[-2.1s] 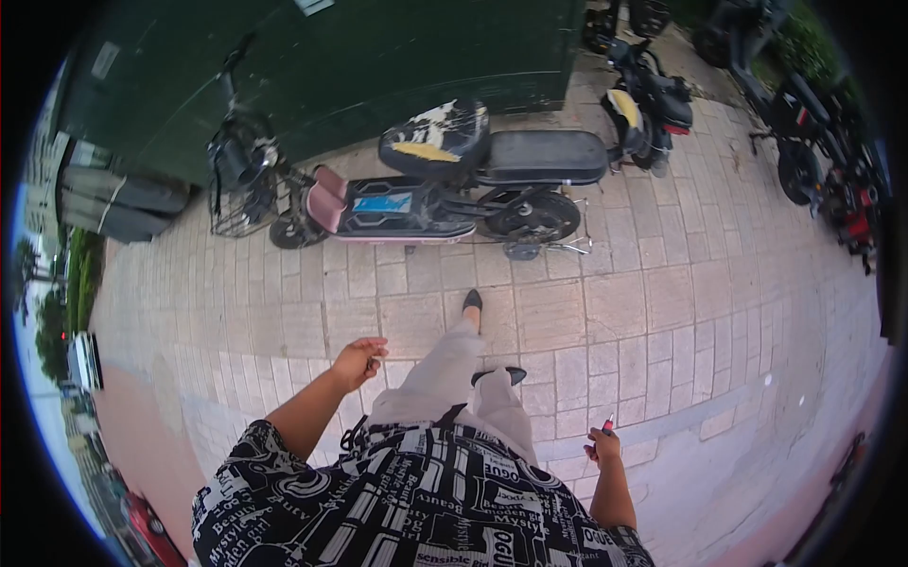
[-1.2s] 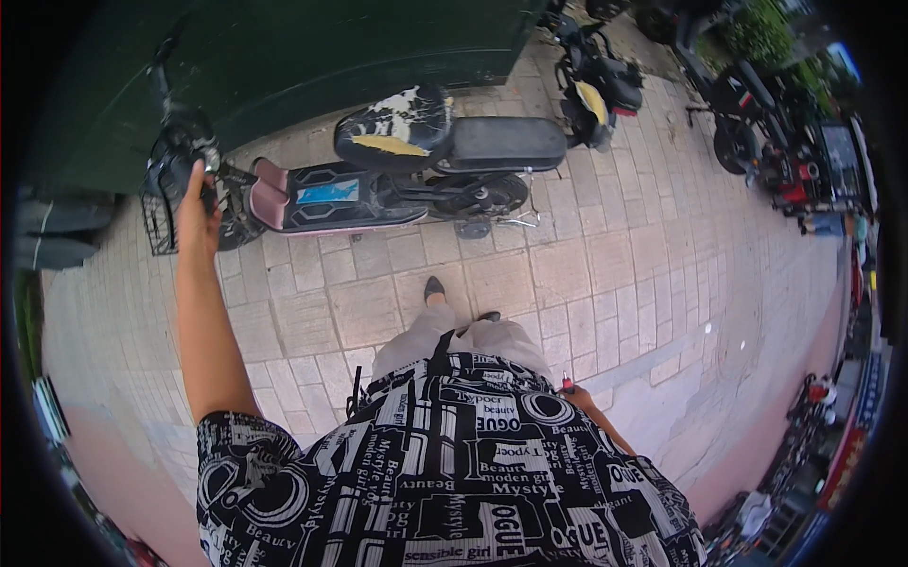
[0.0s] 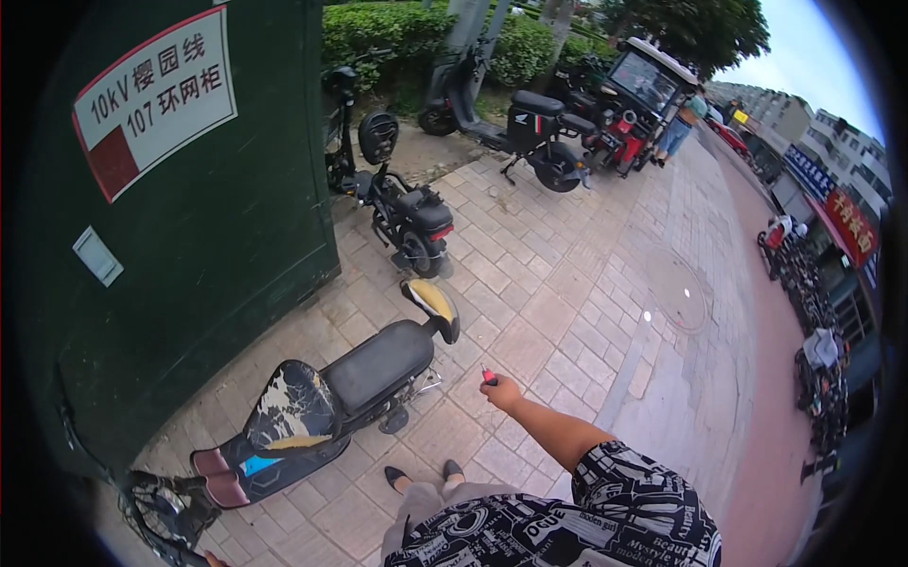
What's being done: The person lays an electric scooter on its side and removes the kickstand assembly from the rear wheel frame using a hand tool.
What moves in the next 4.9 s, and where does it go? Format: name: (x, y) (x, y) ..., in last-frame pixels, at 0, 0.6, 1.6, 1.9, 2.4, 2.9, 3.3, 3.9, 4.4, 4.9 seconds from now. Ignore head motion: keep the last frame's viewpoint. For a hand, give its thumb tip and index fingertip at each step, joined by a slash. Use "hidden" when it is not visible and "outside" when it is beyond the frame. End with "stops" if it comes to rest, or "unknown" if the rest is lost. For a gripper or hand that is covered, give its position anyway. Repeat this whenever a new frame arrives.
pink and black electric scooter: (305, 425) (301, 421) (303, 414) (298, 404) (325, 436) (360, 450) (373, 487) (411, 498) (407, 506) (407, 506)
red and black T-handle wrench: (490, 377) (463, 326) (434, 301) (427, 295) (452, 312) (509, 382) (543, 422) (578, 463) (714, 398) hidden
left hand: (209, 553)/(207, 558) (195, 566)/outside (164, 557)/outside (159, 550)/(154, 563) (247, 534)/(257, 534) (347, 485)/(352, 475) (448, 528)/(452, 524) outside (700, 520)/(700, 521) (688, 496)/(685, 499)
right hand: (482, 388)/(486, 386) (447, 326)/(459, 326) (420, 295)/(433, 299) (414, 292)/(425, 297) (440, 312)/(442, 322) (494, 372)/(480, 385) (535, 437)/(522, 447) (575, 468)/(570, 470) (711, 407)/(711, 406) (713, 409)/(713, 408)

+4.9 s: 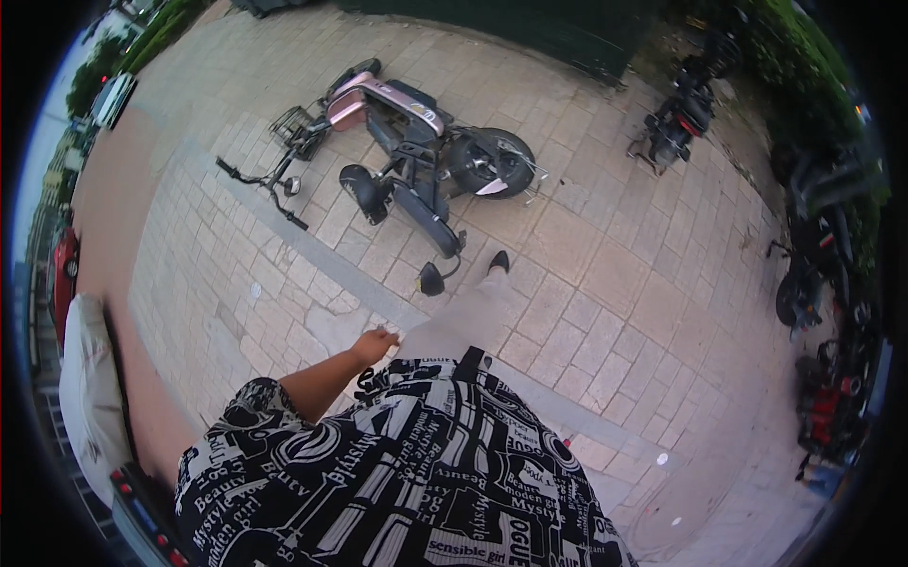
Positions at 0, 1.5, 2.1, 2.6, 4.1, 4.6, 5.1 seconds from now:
red and black T-handle wrench: hidden (547, 61) (521, 105) (519, 100) (505, 103) (503, 108) (502, 113)
left hand: (398, 341)/(393, 348) (572, 80)/(582, 81) (522, 114)/(533, 121) (521, 108)/(531, 117) (496, 109)/(496, 116) (496, 115)/(499, 123) (498, 117)/(503, 128)
right hand: (551, 450)/(551, 453) (537, 57)/(540, 61) (514, 102)/(518, 106) (515, 98)/(520, 101) (504, 103)/(506, 105) (503, 108)/(503, 110) (501, 113)/(502, 113)

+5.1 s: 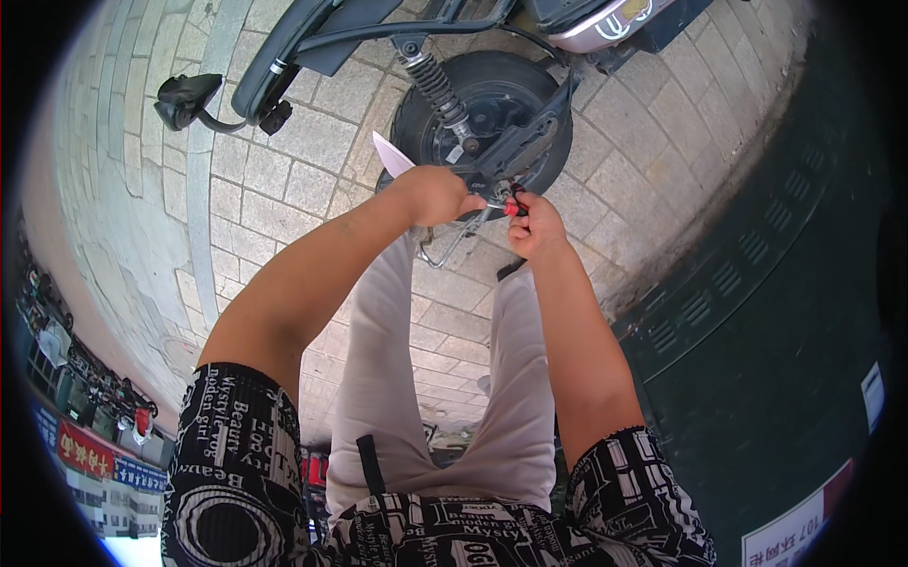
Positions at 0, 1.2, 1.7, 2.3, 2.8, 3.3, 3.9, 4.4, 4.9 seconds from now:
red and black T-handle wrench: (509, 207) (517, 215) (529, 207) (508, 204) (506, 211) (492, 214) (503, 221) (545, 246) (534, 236)
left hand: (484, 206)/(450, 208) (487, 212)/(451, 212) (494, 214)/(466, 213) (472, 216)/(449, 217) (472, 222)/(449, 224) (464, 226)/(442, 230) (477, 229)/(446, 227) (513, 252)/(484, 250) (503, 269)/(492, 281)
right hand: (518, 192)/(516, 197) (532, 194)/(524, 200) (543, 193)/(530, 206) (510, 198)/(507, 212) (509, 202)/(504, 214) (501, 206)/(496, 219) (518, 208)/(505, 220) (561, 229)/(548, 239) (536, 223)/(524, 238)

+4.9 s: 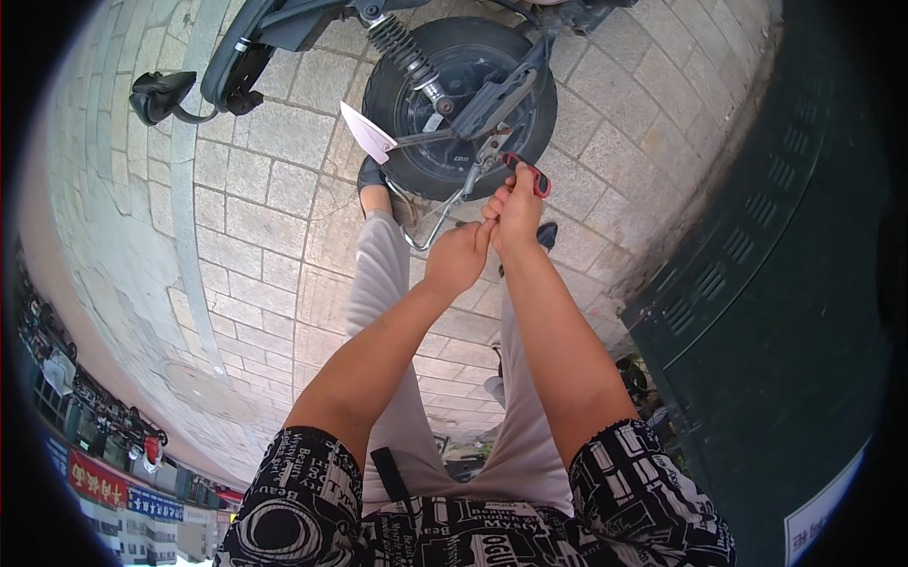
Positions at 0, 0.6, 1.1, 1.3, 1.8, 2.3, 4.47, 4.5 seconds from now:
red and black T-handle wrench: (522, 180) (517, 167) (517, 166) (527, 166) (537, 187) (498, 204) (514, 157) (514, 157)
left hand: (489, 223)/(479, 244) (480, 208)/(469, 224) (478, 202)/(467, 217) (486, 203)/(475, 218) (505, 210)/(482, 229) (479, 232)/(460, 244) (559, 166)/(570, 172) (564, 159)/(575, 165)
right hand: (522, 164)/(511, 184) (521, 150)/(507, 172) (521, 148)/(507, 169) (526, 149)/(511, 170) (545, 159)/(532, 171) (504, 175)/(500, 183) (499, 164)/(503, 146) (502, 163)/(505, 146)

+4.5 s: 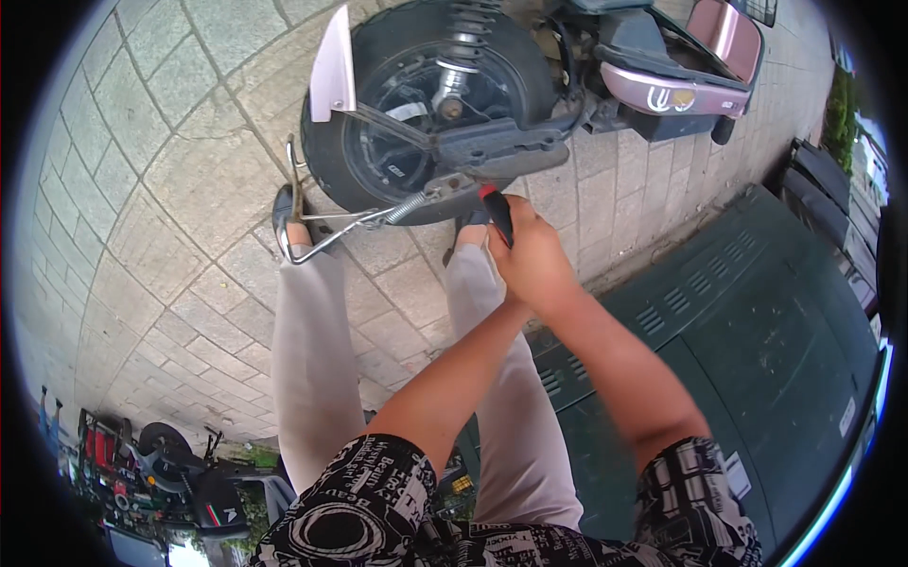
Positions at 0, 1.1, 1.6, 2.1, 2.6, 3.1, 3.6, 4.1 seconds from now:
red and black T-handle wrench: (498, 215) (489, 304) (477, 304) (480, 291) (474, 286) (499, 232) (512, 299) (485, 293)
left hand: (550, 250)/(550, 259) (454, 338)/(440, 339) (435, 333)/(413, 338) (429, 319)/(387, 311) (442, 325)/(427, 324) (613, 242)/(605, 231) (481, 342)/(469, 343) (427, 328)/(403, 327)
right hand: (497, 224)/(512, 203) (497, 275)/(490, 285) (496, 268)/(484, 279) (508, 252)/(492, 254) (486, 252)/(479, 260) (527, 265)/(511, 231) (518, 275)/(512, 276) (504, 252)/(488, 266)

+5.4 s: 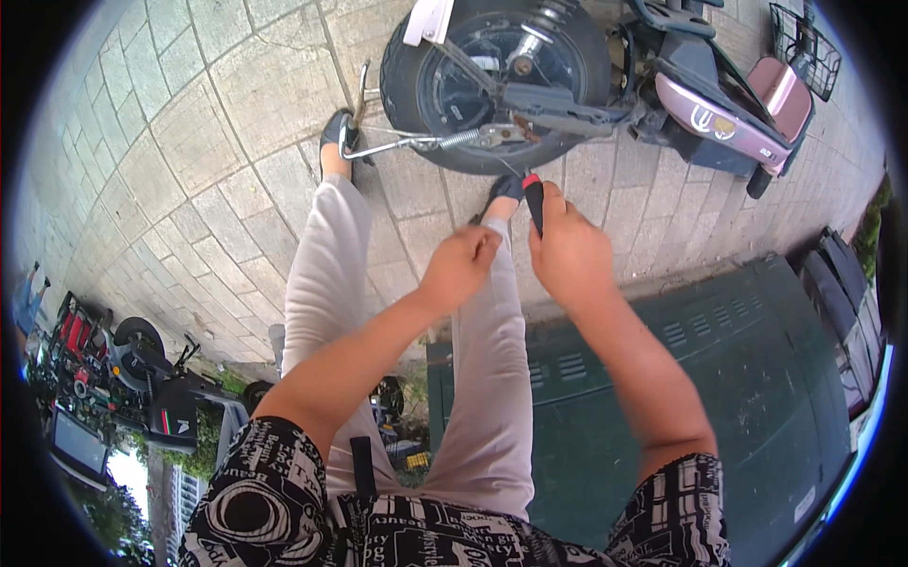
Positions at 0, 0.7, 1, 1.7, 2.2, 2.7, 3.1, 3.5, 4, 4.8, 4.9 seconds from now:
red and black T-handle wrench: (535, 204) (495, 206) (489, 202) (472, 184) (480, 153) (488, 151) (474, 135) (488, 137) (511, 145) (516, 198) (510, 193)
left hand: (500, 245)/(499, 250) (471, 211)/(449, 219) (461, 205)/(444, 212) (446, 180)/(426, 187) (450, 153)/(421, 166) (458, 151)/(426, 164) (443, 141)/(416, 153) (465, 166)/(459, 178) (575, 167)/(577, 172) (494, 238)/(481, 245) (477, 229)/(462, 238)
right hand: (543, 226)/(551, 193) (517, 182)/(502, 191) (512, 180)/(498, 185) (501, 164)/(487, 162) (503, 135)/(493, 142) (505, 130)/(498, 134) (489, 119)/(482, 121) (488, 122)/(487, 122) (507, 149)/(519, 132) (520, 153)/(515, 163) (518, 153)/(511, 165)

